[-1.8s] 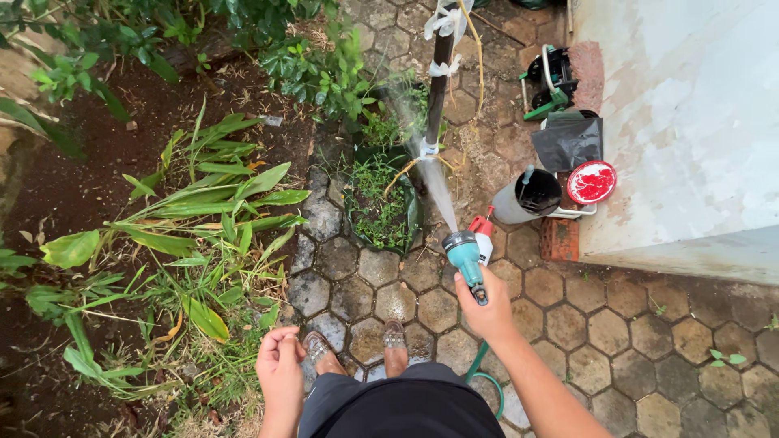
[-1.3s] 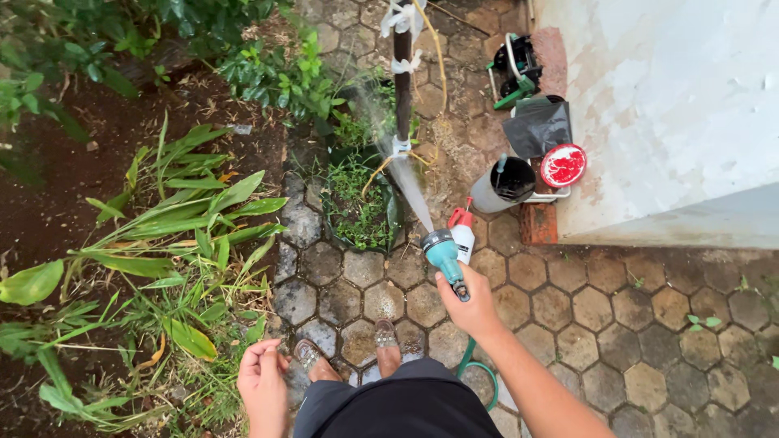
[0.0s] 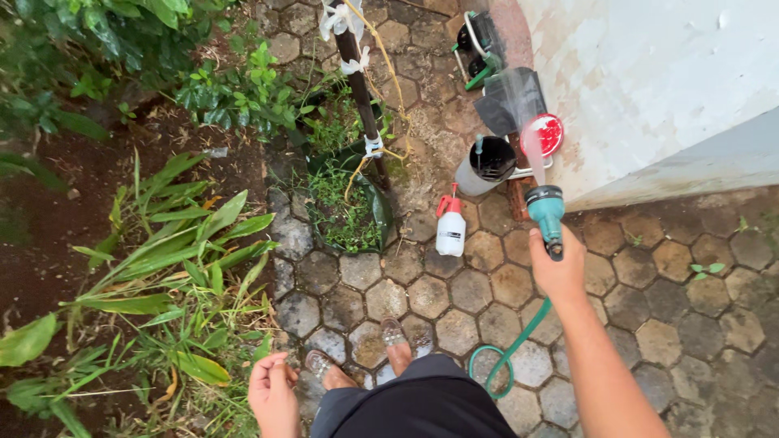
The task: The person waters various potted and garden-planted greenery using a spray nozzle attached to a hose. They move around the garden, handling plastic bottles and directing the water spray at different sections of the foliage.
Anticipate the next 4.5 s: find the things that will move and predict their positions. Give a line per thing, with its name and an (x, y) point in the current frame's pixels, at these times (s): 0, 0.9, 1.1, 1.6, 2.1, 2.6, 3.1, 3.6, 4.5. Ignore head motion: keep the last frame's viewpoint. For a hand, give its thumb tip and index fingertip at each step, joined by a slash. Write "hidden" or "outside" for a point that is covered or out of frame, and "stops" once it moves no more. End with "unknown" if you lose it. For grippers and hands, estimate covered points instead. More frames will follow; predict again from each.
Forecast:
teal spray nozzle on green garden hose: (548, 217) (555, 219) (554, 219) (550, 215) (535, 215) (529, 210) (448, 281) (404, 300) (302, 325)
left hand: (279, 361)/(284, 356) (284, 351)/(290, 346) (283, 351)/(289, 346) (285, 352)/(291, 348) (285, 351)/(291, 347) (279, 353)/(284, 348) (292, 342)/(298, 337) (269, 357)/(275, 352) (187, 372)/(193, 368)
right hand: (533, 231)/(540, 235) (542, 235)/(547, 234) (540, 235)/(547, 232) (537, 230)/(542, 232) (523, 231)/(528, 231) (517, 224)/(523, 222) (450, 304)/(456, 303) (407, 320)/(414, 317) (306, 345)/(309, 337)

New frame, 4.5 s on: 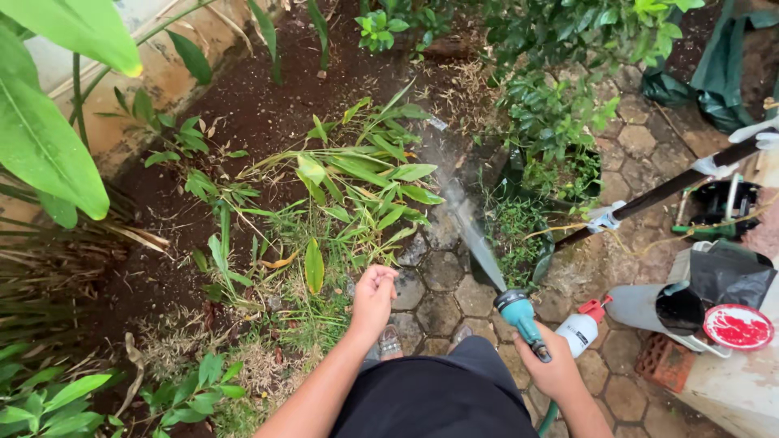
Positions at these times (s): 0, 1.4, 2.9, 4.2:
teal spray nozzle on green garden hose: (521, 320) (491, 293) (411, 291) (370, 318)
left hand: (389, 275)/(395, 276) (347, 286)/(353, 285) (330, 303)/(333, 299) (296, 338)/(300, 333)
right hand: (516, 338)/(518, 333) (488, 312)/(493, 313) (417, 313)/(420, 309) (381, 336)/(382, 330)

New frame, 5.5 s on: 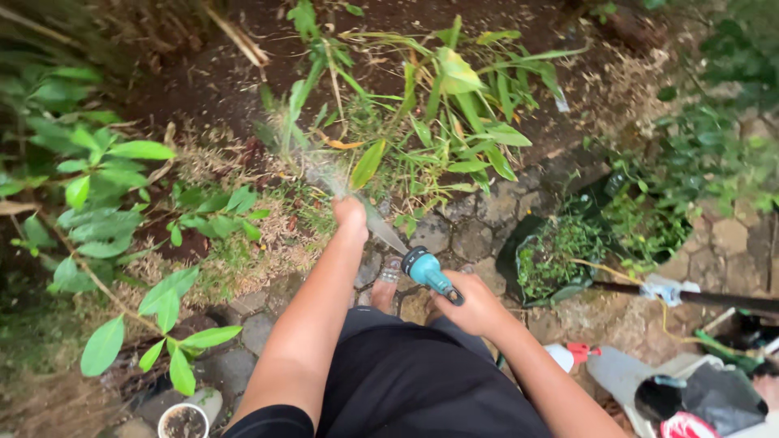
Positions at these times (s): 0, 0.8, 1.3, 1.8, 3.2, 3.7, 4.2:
teal spray nozzle on green garden hose: (428, 271) (566, 321) (583, 303) (544, 265) (529, 262) (576, 291) (561, 309)
left hand: (347, 192)/(344, 185) (419, 232)/(423, 231) (550, 350)/(568, 310) (551, 290)/(542, 289) (540, 291)/(526, 286) (573, 335)/(581, 300) (534, 336)/(562, 285)
right hand: (435, 298)/(435, 291) (553, 336)/(557, 336) (578, 321)/(569, 310) (595, 257)/(593, 258) (570, 216)/(585, 206) (550, 339)/(560, 296) (521, 319)/(535, 315)

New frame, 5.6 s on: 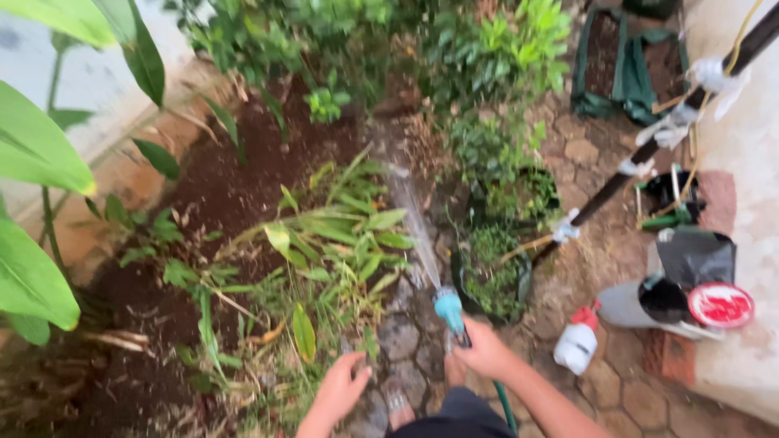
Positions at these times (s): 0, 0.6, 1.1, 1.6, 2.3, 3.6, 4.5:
teal spray nozzle on green garden hose: (450, 313) (457, 306) (457, 308) (474, 321) (494, 338) (583, 334) (611, 303)
left hand: (366, 370)/(360, 353) (369, 372)/(363, 358) (365, 373)/(357, 352) (369, 376)/(363, 356) (386, 383)/(381, 367) (445, 386)/(442, 376) (422, 399)/(419, 388)
right hand: (456, 348)/(451, 333) (462, 339)/(458, 326) (464, 340)/(459, 328) (484, 354)/(489, 350) (512, 372)/(516, 365) (590, 364)/(594, 362) (607, 332)/(608, 329)

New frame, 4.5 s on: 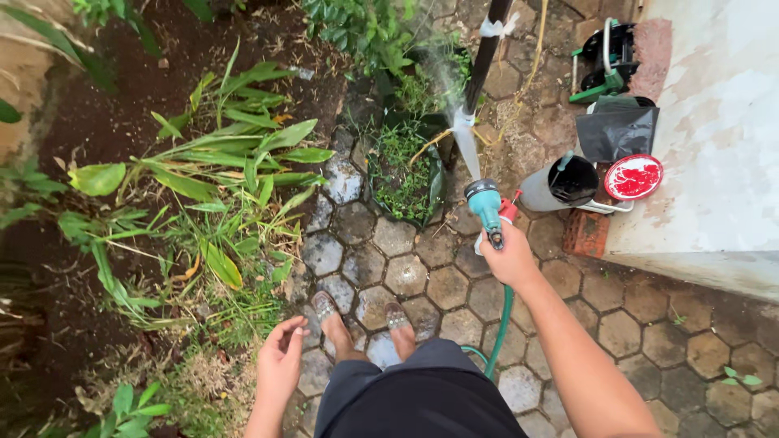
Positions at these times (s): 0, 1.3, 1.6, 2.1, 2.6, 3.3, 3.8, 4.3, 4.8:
teal spray nozzle on green garden hose: (487, 209) (485, 318) (526, 319) (661, 286) (741, 204) (744, 171) (739, 183) (737, 192) (756, 176)
left hand: (301, 330)/(302, 320) (492, 367)/(494, 339) (532, 370)/(537, 344) (651, 343)/(656, 314) (673, 236)/(668, 220) (618, 206)/(615, 199) (627, 204)/(629, 199) (654, 195)/(658, 186) (651, 199)/(652, 195)
right hand: (481, 241)/(484, 237) (486, 362)/(486, 337) (525, 361)/(527, 342) (674, 324)/(672, 307) (760, 239)/(757, 226) (761, 204)/(763, 199) (755, 215)/(754, 208) (748, 221)/(743, 210) (750, 211)/(755, 200)

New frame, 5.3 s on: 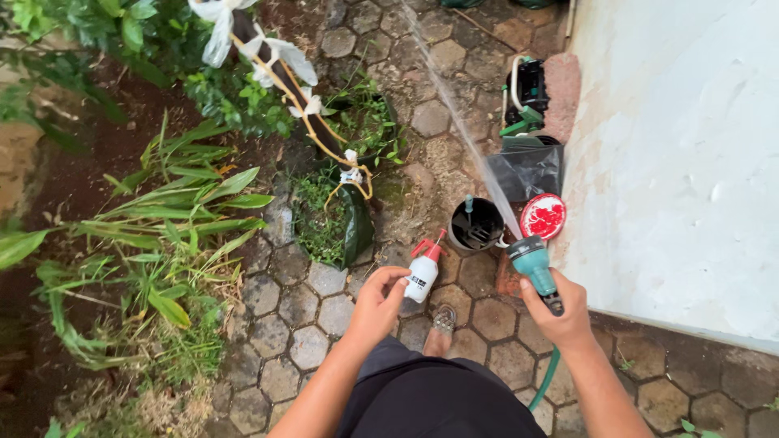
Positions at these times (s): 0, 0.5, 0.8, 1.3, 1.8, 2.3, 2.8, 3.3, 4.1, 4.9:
teal spray nozzle on green garden hose: (536, 270) (529, 275) (521, 284) (516, 286) (535, 281) (547, 282) (565, 274) (573, 269) (559, 276) (542, 292)
right hand: (525, 282)/(530, 284) (519, 290)/(526, 293) (514, 298)/(520, 301) (511, 304)/(506, 296) (526, 298)/(528, 297) (538, 294)/(542, 298) (554, 285)/(556, 287) (560, 281)/(558, 289) (547, 287)/(546, 291) (536, 306)/(532, 299)

